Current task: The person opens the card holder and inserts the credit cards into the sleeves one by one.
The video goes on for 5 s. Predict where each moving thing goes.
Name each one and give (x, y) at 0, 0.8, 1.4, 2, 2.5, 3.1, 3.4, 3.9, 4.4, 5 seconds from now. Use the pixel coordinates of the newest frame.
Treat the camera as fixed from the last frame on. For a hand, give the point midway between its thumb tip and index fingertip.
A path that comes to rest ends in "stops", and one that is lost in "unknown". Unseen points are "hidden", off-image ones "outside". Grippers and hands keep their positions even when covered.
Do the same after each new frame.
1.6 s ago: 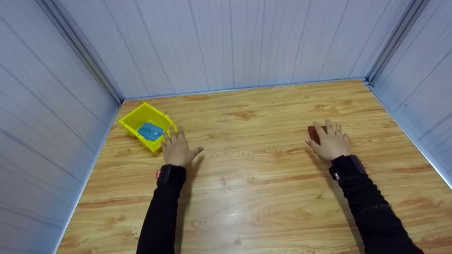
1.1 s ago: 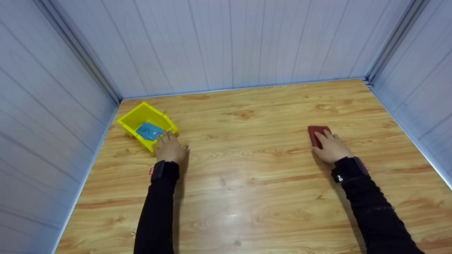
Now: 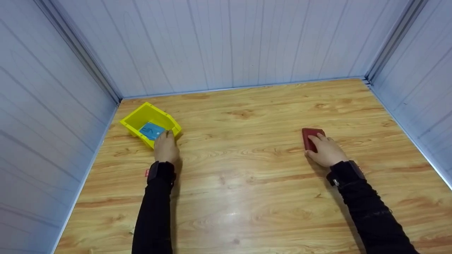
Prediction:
yellow plastic bin: (150, 126) (173, 123) (188, 123) (201, 124) (215, 123) (229, 122) (234, 122) (241, 124) (251, 124) (260, 124)
red card holder: (314, 140) (302, 145) (289, 148) (276, 156) (269, 160) (265, 167) (262, 170) (259, 176) (257, 183) (258, 183)
blue VIP card: (153, 131) (176, 130) (191, 129) (204, 130) (217, 129) (230, 127) (235, 127) (242, 129) (252, 130) (259, 129)
left hand: (171, 135) (193, 136) (210, 134) (225, 136) (238, 135) (253, 135) (261, 135) (268, 138) (277, 139) (280, 142)
right hand: (305, 142) (295, 146) (284, 152) (272, 161) (266, 166) (262, 173) (260, 176) (256, 181) (254, 185) (255, 186)

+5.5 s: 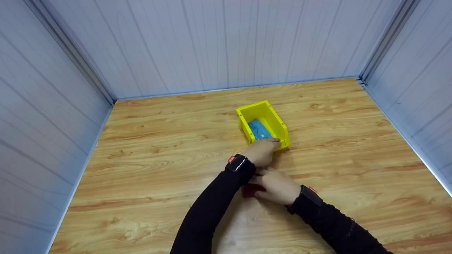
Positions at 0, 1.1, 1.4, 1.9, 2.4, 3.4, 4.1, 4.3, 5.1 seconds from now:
yellow plastic bin: (262, 126) (269, 129) (275, 130) (282, 131) stops
blue VIP card: (259, 130) (266, 131) (271, 132) (279, 133) stops
left hand: (274, 146) (270, 150) (272, 149) (276, 150) (278, 147) (249, 179) (246, 186) stops
right hand: (249, 187) (249, 188) (249, 189) (248, 191) (248, 189) (255, 180) (252, 179) stops

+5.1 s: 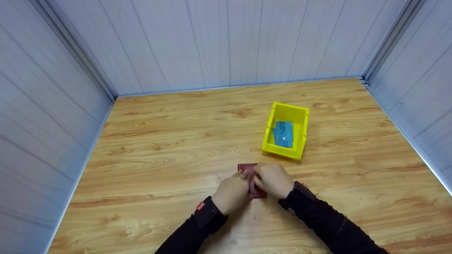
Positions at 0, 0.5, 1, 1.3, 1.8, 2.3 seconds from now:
red card holder: (251, 181) (252, 180) (251, 180) (252, 180) (251, 182) (241, 181)
left hand: (248, 185) (247, 188) (258, 188) (262, 190) (245, 181) (223, 179)
right hand: (254, 176) (269, 169) (274, 178) stops

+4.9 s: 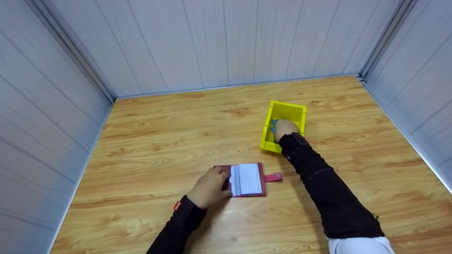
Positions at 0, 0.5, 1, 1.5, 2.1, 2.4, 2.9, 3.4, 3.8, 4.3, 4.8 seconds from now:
blue VIP card: (275, 128) (276, 128) (276, 128) (277, 127) (279, 120) (263, 130) (242, 163) (239, 170) (240, 169) (241, 168) (231, 169)
left hand: (227, 183) (226, 184) (226, 184) (227, 184) (226, 184) (226, 184) (226, 184) (227, 183) (231, 165) (232, 163) (222, 161)
right hand: (277, 132) (277, 132) (282, 127) (283, 128) (287, 122) (269, 132) (248, 165) (245, 172) (246, 172) (245, 172) (250, 171)

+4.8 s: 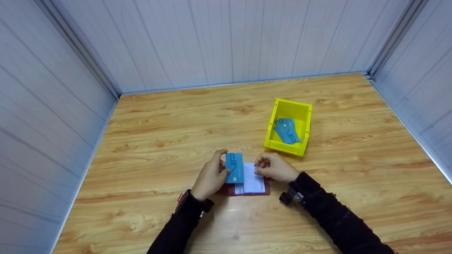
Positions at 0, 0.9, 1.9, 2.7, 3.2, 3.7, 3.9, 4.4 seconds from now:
blue VIP card: (234, 168) (235, 172) (241, 178) (248, 178) stops
left hand: (226, 159) (226, 163) (233, 169) (237, 169) (242, 174) (243, 168) (242, 171) (229, 179)

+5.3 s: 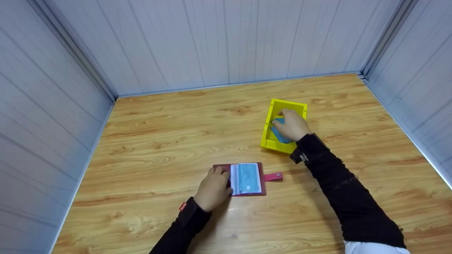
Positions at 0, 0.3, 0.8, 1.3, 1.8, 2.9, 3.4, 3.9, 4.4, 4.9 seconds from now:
blue VIP card: (282, 132) (282, 132) (276, 125) (275, 126) (274, 127) (270, 132) (255, 161) (261, 166) stops
left hand: (227, 180) (228, 181) (228, 181) (227, 180) (227, 180) (228, 180) (227, 180) (227, 180) (246, 176) (253, 177)
right hand: (274, 117) (277, 121) (277, 129) (277, 129) (279, 131) (272, 126) (256, 154) (263, 159) stops

